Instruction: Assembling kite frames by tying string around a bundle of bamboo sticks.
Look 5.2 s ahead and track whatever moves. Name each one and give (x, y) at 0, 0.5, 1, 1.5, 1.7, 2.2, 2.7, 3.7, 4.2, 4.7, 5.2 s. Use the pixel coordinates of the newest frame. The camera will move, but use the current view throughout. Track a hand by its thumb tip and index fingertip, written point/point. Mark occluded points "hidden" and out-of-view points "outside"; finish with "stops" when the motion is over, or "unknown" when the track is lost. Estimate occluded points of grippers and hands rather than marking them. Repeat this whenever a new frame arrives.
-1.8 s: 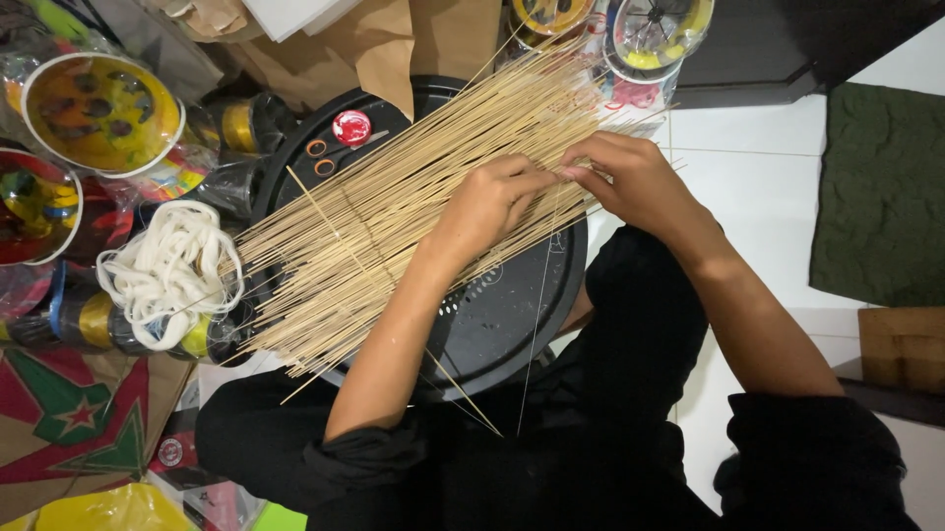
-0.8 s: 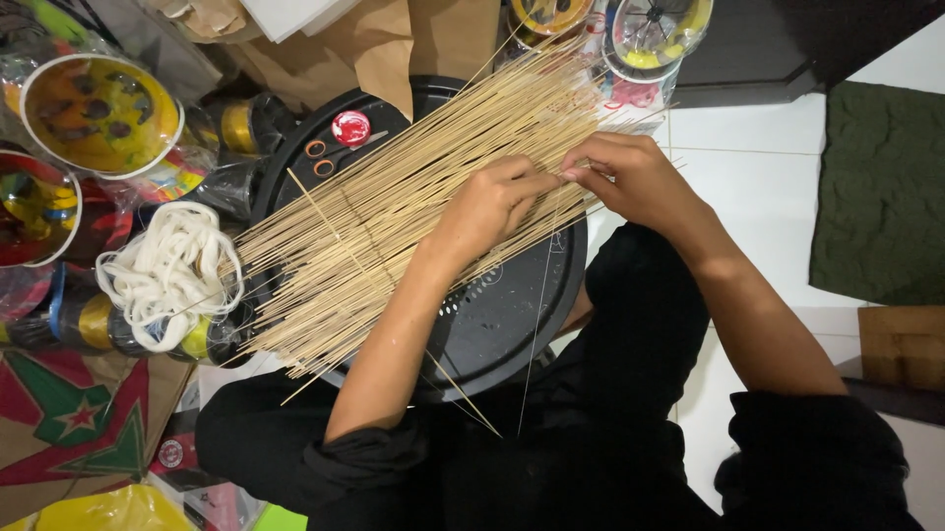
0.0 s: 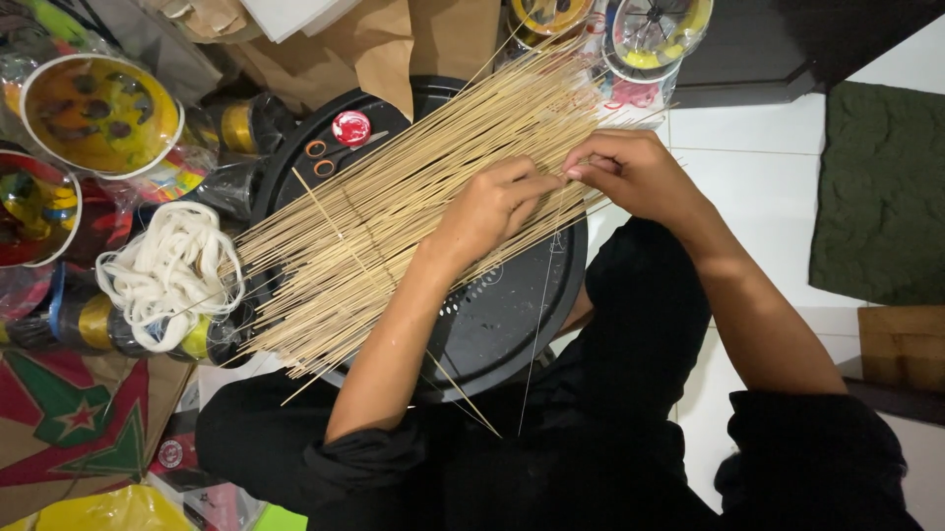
right hand: (572, 173)/(564, 169) (573, 174)/(565, 171) (572, 176)/(563, 172) (573, 174)/(563, 173) (573, 175)/(563, 174) (573, 176)/(565, 174) (574, 174)/(564, 173) (568, 190)/(564, 187) (571, 201)/(566, 198) (573, 174)/(564, 170) (569, 196)/(563, 194)

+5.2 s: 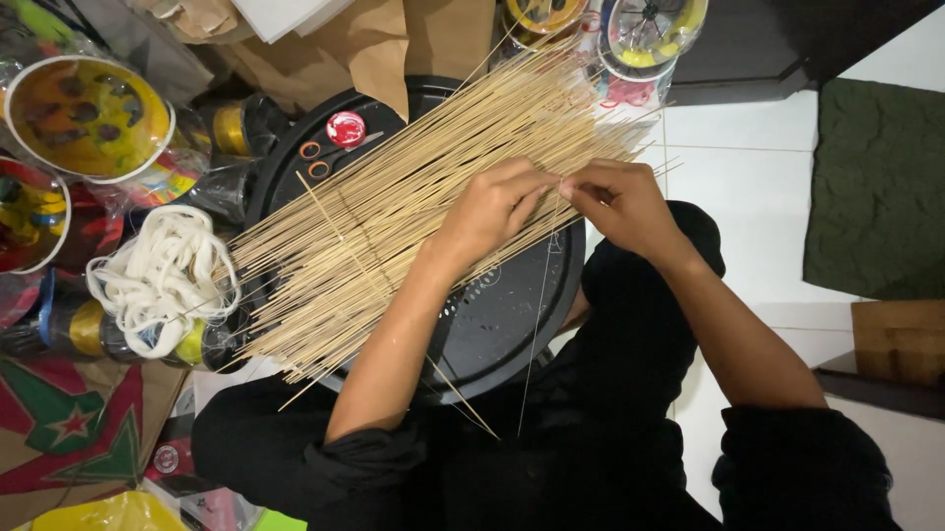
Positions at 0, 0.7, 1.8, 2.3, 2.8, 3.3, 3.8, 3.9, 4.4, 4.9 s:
right hand: (567, 194)/(561, 193) (570, 175)/(565, 175) (567, 193)/(561, 191) (568, 216)/(565, 217) (586, 188)/(589, 172) (590, 172)/(610, 143) (556, 192)/(563, 156) (556, 196)/(562, 158) (551, 198)/(553, 156) (550, 197)/(549, 161)

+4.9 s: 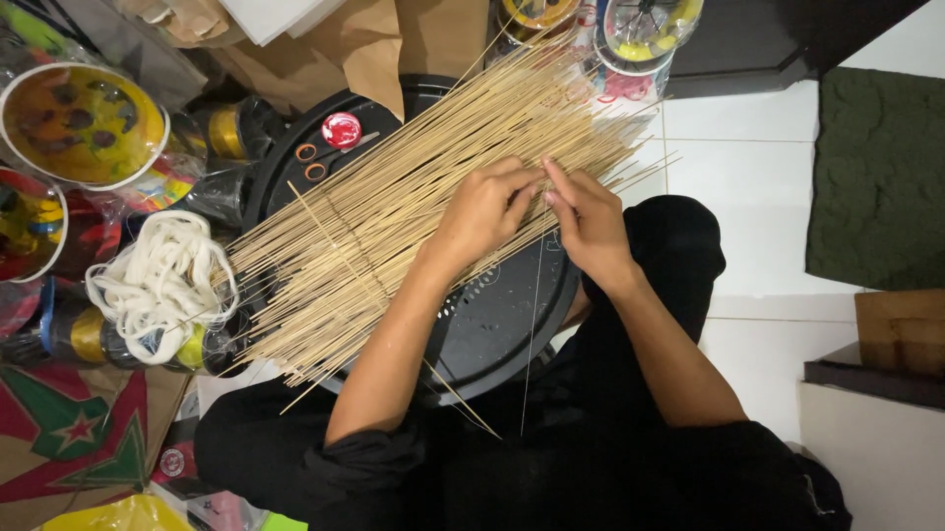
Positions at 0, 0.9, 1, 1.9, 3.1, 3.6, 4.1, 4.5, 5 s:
bamboo kite frame with string: (376, 282) (374, 284) (374, 284) (373, 286) (372, 283) (370, 278) (368, 268) (342, 254) (324, 254)
left hand: (529, 190)/(548, 181) (522, 186)/(539, 178) (521, 185)/(538, 178) (518, 181)/(536, 174) (526, 185)/(540, 177) (524, 173)/(533, 170) (436, 185)/(421, 162) (309, 240)/(307, 230) (301, 225)/(315, 214)
right hand: (547, 195)/(545, 158) (567, 217)/(567, 206) (578, 218)/(574, 212) (586, 209)/(587, 177) (547, 187)/(539, 187) (567, 172)/(558, 160) (539, 156)/(535, 157) (532, 133)/(527, 137) (549, 73)/(529, 68)

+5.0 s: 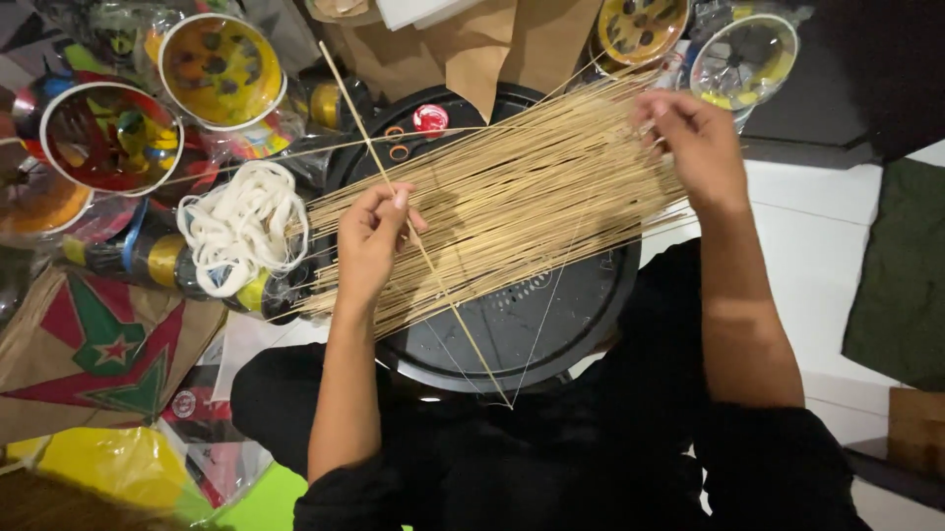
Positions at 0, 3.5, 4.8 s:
bamboo kite frame with string: (413, 229) (511, 173) (445, 253)
left hand: (402, 197)/(414, 191) (442, 346)/(455, 333) (409, 115)/(410, 117)
right hand: (657, 108)/(638, 100) (533, 35)/(543, 41) (456, 144)/(442, 145)

